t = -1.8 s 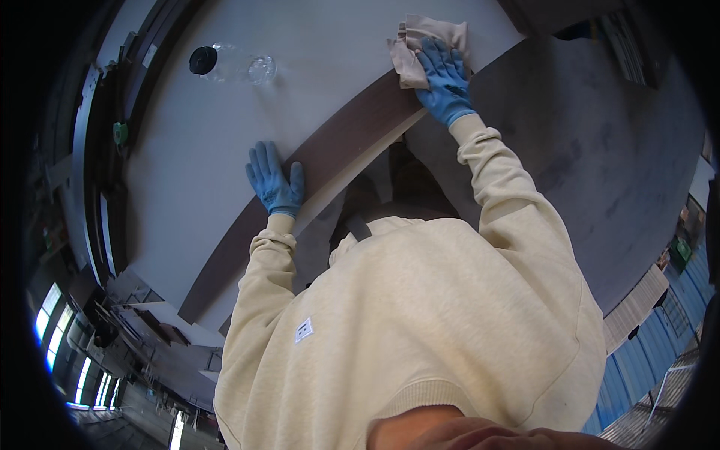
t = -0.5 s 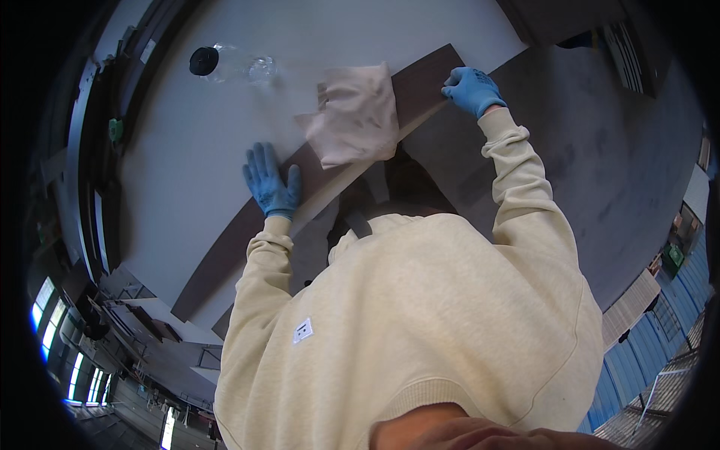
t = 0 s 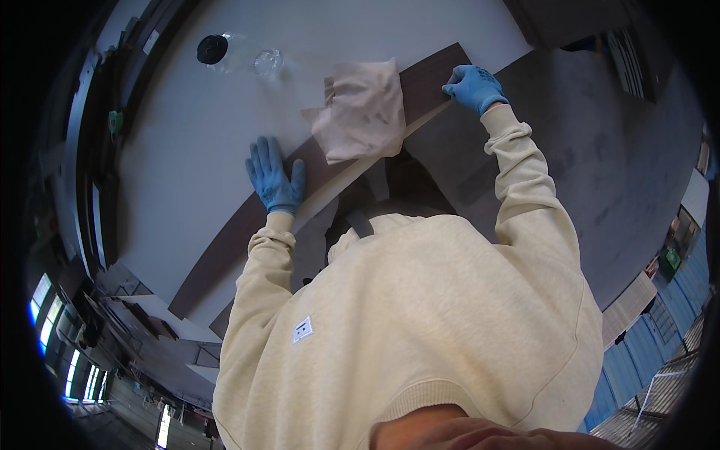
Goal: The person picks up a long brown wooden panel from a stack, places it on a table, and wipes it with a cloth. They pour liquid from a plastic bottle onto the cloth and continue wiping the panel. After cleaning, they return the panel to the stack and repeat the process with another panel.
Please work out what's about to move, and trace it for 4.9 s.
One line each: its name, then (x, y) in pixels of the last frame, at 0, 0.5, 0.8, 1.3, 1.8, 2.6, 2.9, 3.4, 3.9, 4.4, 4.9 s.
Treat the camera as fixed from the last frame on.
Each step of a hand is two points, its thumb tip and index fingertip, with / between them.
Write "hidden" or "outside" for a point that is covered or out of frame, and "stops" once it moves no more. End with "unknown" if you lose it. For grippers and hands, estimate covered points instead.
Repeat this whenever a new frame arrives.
pale pink cloth: (360, 111) (360, 111) (366, 99) (338, 116) (286, 162) (276, 173) (221, 243) (234, 245) stops
left hand: (299, 161)/(271, 139) (299, 162)/(272, 139) (297, 161)/(272, 139) (294, 154)/(272, 135) (203, 257)/(189, 263) (212, 253)/(194, 261) stops
right hand: (448, 88)/(453, 85) (427, 91)/(437, 89) (341, 136)/(355, 91) (326, 165)/(319, 133) (275, 211)/(264, 180) (264, 226)/(255, 192) (237, 279)/(217, 267) (308, 187)/(313, 181) (309, 188)/(316, 181) (308, 192)/(314, 184) (302, 196)/(310, 188)

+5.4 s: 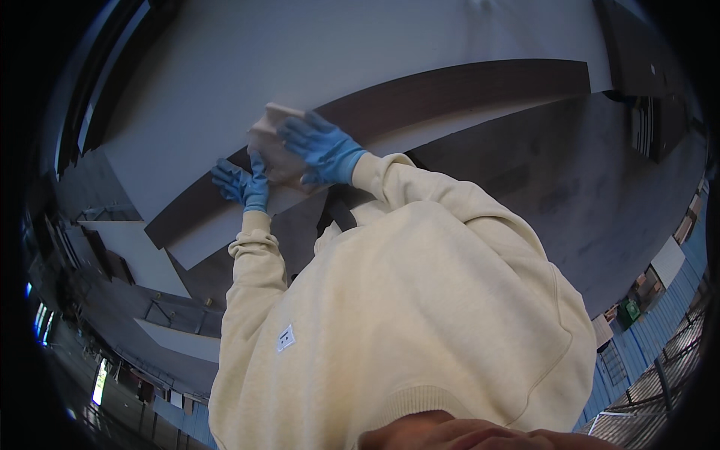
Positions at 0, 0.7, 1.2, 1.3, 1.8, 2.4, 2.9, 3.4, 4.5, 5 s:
long brown wooden panel: (371, 112) (371, 112) (259, 164) (250, 168) (253, 164) (266, 161) (264, 162) (284, 151) (207, 200) (195, 214)
pale pink cloth: (283, 144) (291, 136) (211, 187) (177, 218) (188, 227) (188, 227) (188, 227) (213, 186) (149, 228) (173, 214)
left hand: (257, 152)/(216, 160) (251, 158)/(217, 161) (165, 224)/(160, 224) (165, 222)/(163, 222) (164, 224)/(166, 223) (163, 226)/(164, 226) (163, 228)/(163, 225) (161, 229)/(163, 225) (149, 228)/(167, 217) (133, 232)/(159, 219)
right hand: (301, 179)/(286, 140) (297, 172)/(291, 124) (220, 217)/(210, 177) (195, 241)/(177, 214) (310, 125)/(321, 118) (317, 121)/(325, 122) (261, 129)/(274, 133) (234, 201)/(225, 170) (165, 248)/(150, 228) (185, 230)/(175, 204)

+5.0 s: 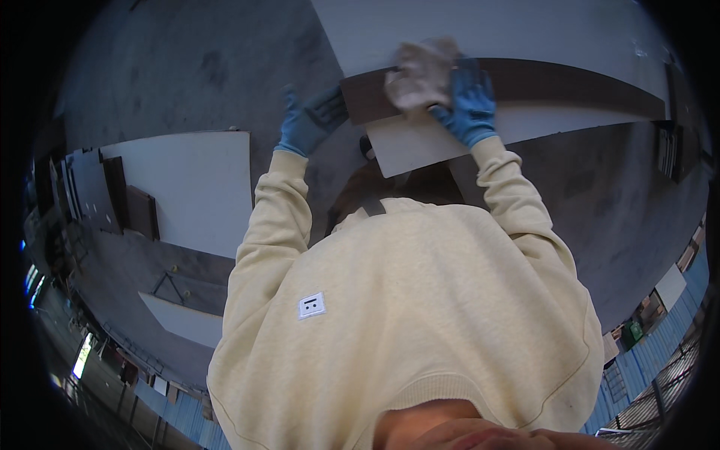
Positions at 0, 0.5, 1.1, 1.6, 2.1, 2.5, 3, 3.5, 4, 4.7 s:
long brown wooden panel: (534, 82) (504, 80) (507, 80) (515, 85) (512, 91) (500, 79) (506, 76) (490, 87) (502, 84) (472, 85)
pale pink cloth: (423, 75) (316, 99) (544, 113) (548, 117) (557, 98) (330, 126) (559, 103) (564, 56) (331, 117) (525, 62)
left hand: (287, 85)/(338, 89) (278, 99)/(315, 89) (341, 102)/(367, 74) (360, 108)/(389, 91) (352, 122)/(383, 97) (342, 114)/(350, 98) (352, 117)/(361, 90) (348, 124)/(360, 108) (337, 94)/(365, 96) (311, 81)/(355, 98)
right hand: (427, 108)/(454, 63) (335, 130)/(326, 101) (554, 128)/(550, 116) (555, 123)/(553, 117) (542, 109)/(558, 99) (353, 157)/(341, 125) (555, 113)/(558, 105) (556, 67)/(571, 64) (349, 165)/(349, 118) (525, 65)/(542, 51)

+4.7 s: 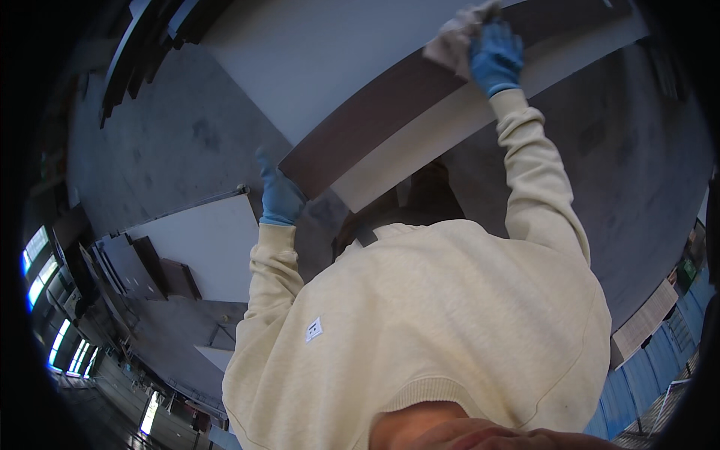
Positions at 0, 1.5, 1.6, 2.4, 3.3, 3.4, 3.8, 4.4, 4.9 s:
long brown wooden panel: (411, 90) (355, 25) (351, 28) (398, 38) (428, 22) (425, 36) (425, 68) (448, 57) (468, 52)
pale pink cloth: (459, 39) (272, 176) (289, 243) (599, 132) (603, 132) (593, 139) (558, 69) (448, 46) (573, 1)
left hand: (257, 154)/(306, 148) (206, 101)/(222, 92) (209, 101)/(223, 92) (247, 121)/(256, 119) (200, 159)/(216, 152) (219, 164)/(234, 157) (259, 184)/(266, 177) (383, 91)/(351, 73) (372, 99)/(341, 81)
right hand: (458, 42)/(472, 19) (305, 147)/(303, 138) (296, 240)/(281, 226) (594, 125)/(591, 124) (606, 115)/(601, 114) (604, 130)/(596, 123) (571, 82)/(559, 75) (432, 101)/(421, 58) (550, 5)/outside

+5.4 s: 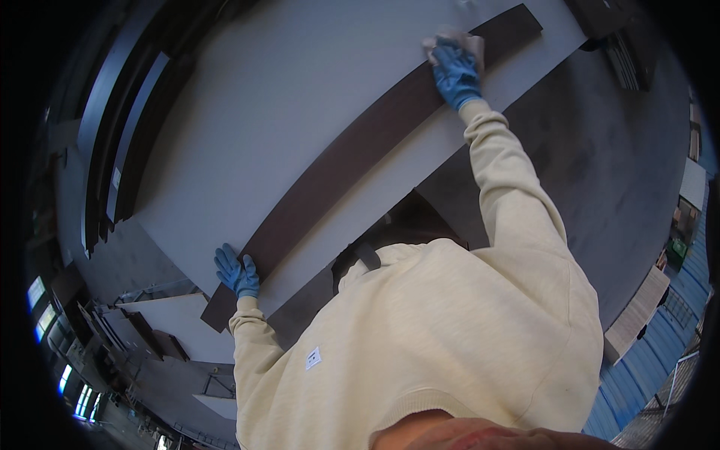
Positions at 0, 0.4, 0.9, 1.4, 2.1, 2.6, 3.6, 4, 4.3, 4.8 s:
long brown wooden panel: (354, 152) (354, 152) (354, 152) (346, 149) (327, 139) (329, 136) (341, 150) (338, 155) (340, 156) (343, 148)
pale pink cloth: (456, 49) (435, 54) (549, 10) (517, 8) (459, 98) (536, 32) outside outside outside (597, 37)
left hand: (247, 255)/(224, 245) (400, 131)/(364, 93) unknown
right hand: (430, 63)/(428, 50) (417, 79)/(413, 57) (542, 11)/(539, 5) (513, 21)/(512, 10) (462, 105)/(451, 98) (534, 48)/(531, 36) outside outside (556, 10)/(557, 2) (594, 46)/(597, 38)

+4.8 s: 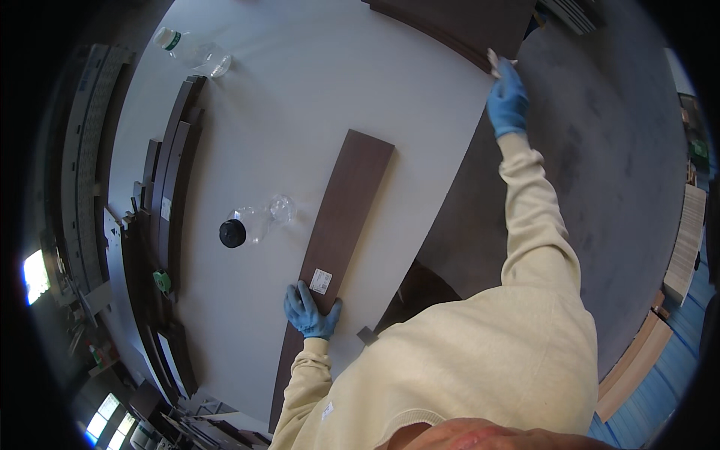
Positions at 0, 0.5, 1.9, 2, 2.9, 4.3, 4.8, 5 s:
long brown wooden panel: (296, 337) (298, 337) (318, 330) (316, 361) (403, 244) outside outside outside
pale pink cloth: (496, 63) (303, 76) (363, 61) stops
left hand: (336, 301)/(301, 283) (337, 300)/(302, 282) (308, 357)/(299, 374) (310, 389)/(318, 389) (298, 279)/(303, 234) outside unknown
right hand: (499, 82)/(498, 63) (316, 101)/(308, 88) (378, 243)/(326, 241) (398, 257)/(342, 257) (514, 261)/(538, 234) (595, 43)/(601, 29) outside outside

